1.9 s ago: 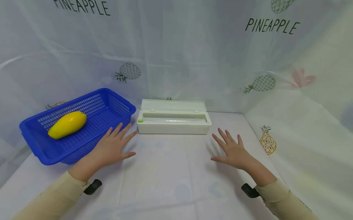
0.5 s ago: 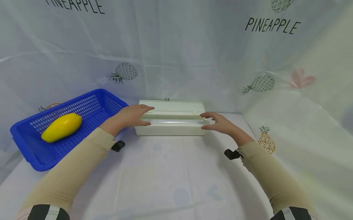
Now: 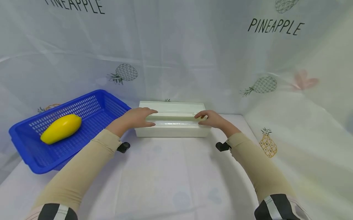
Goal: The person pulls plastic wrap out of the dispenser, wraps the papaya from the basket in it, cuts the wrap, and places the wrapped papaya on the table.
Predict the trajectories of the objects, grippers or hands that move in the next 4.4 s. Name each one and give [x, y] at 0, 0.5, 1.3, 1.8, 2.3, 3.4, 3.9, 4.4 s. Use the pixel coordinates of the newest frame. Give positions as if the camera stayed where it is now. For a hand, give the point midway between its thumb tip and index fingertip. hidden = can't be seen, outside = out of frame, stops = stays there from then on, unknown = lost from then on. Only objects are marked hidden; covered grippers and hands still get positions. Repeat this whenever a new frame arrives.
clear plastic wrap sheet: hidden hidden [173, 123] [174, 123] [174, 122] [174, 120] [175, 118] [175, 114]
left hand: [155, 119] [154, 118] [155, 119] [152, 120] [149, 120] [148, 116] [148, 115] [148, 108]
right hand: [198, 121] [194, 123] [197, 121] [198, 122] [202, 121] [202, 117] [203, 113] [206, 107]

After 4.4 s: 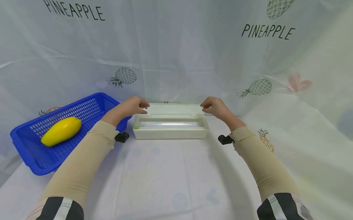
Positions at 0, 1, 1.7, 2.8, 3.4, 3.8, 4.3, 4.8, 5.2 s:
clear plastic wrap sheet: [173, 116] [175, 107] [176, 102] [177, 99] [178, 113] [178, 134] [176, 158] [173, 164] [173, 163]
left hand: [147, 110] [146, 95] [145, 83] [139, 78] [133, 106] [129, 147] [131, 195] [131, 206] [132, 205]
right hand: [203, 109] [209, 94] [214, 83] [221, 77] [231, 103] [240, 137] [231, 184] [218, 196] [215, 196]

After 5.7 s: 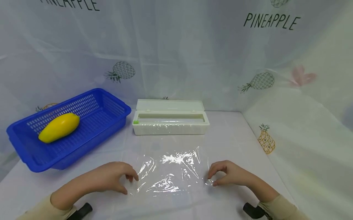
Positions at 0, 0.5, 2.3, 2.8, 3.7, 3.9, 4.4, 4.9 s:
yellow papaya: [60, 127] [60, 127] [67, 121] [104, 107] [148, 127] [152, 129] [164, 141] [171, 145]
left hand: [130, 191] [108, 131] [73, 114] [106, 95] [141, 116] [145, 120] [155, 136] [159, 143]
right hand: [213, 185] [195, 155] [171, 147] [167, 147] [163, 158] [168, 155] [178, 149] [184, 146]

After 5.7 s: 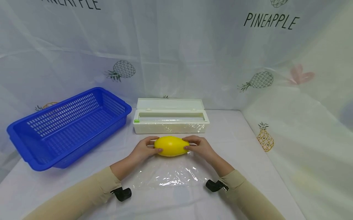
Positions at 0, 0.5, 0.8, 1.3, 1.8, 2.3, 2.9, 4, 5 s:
clear plastic wrap sheet: [171, 162] [171, 162] [171, 162] [171, 162] [171, 162] [173, 159] [173, 159] [173, 156] [173, 143]
left hand: [161, 145] [159, 144] [154, 144] [149, 165] [139, 191] [134, 193] [134, 192] [133, 179] [134, 152]
right hand: [184, 145] [185, 144] [188, 143] [199, 164] [211, 186] [213, 191] [212, 189] [214, 177] [214, 155]

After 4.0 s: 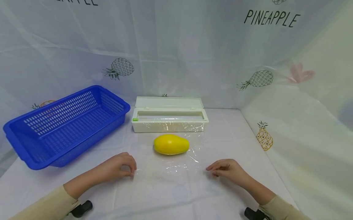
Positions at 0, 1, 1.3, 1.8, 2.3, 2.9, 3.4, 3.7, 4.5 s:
clear plastic wrap sheet: [172, 155] [172, 142] [172, 140] stops
left hand: [132, 179] [133, 151] [136, 145] [138, 136] [142, 132] [141, 134] [142, 136] [140, 133] [170, 145]
right hand: [213, 176] [213, 154] [212, 147] [208, 138] [203, 133] [201, 138] [199, 141] [200, 137] [175, 144]

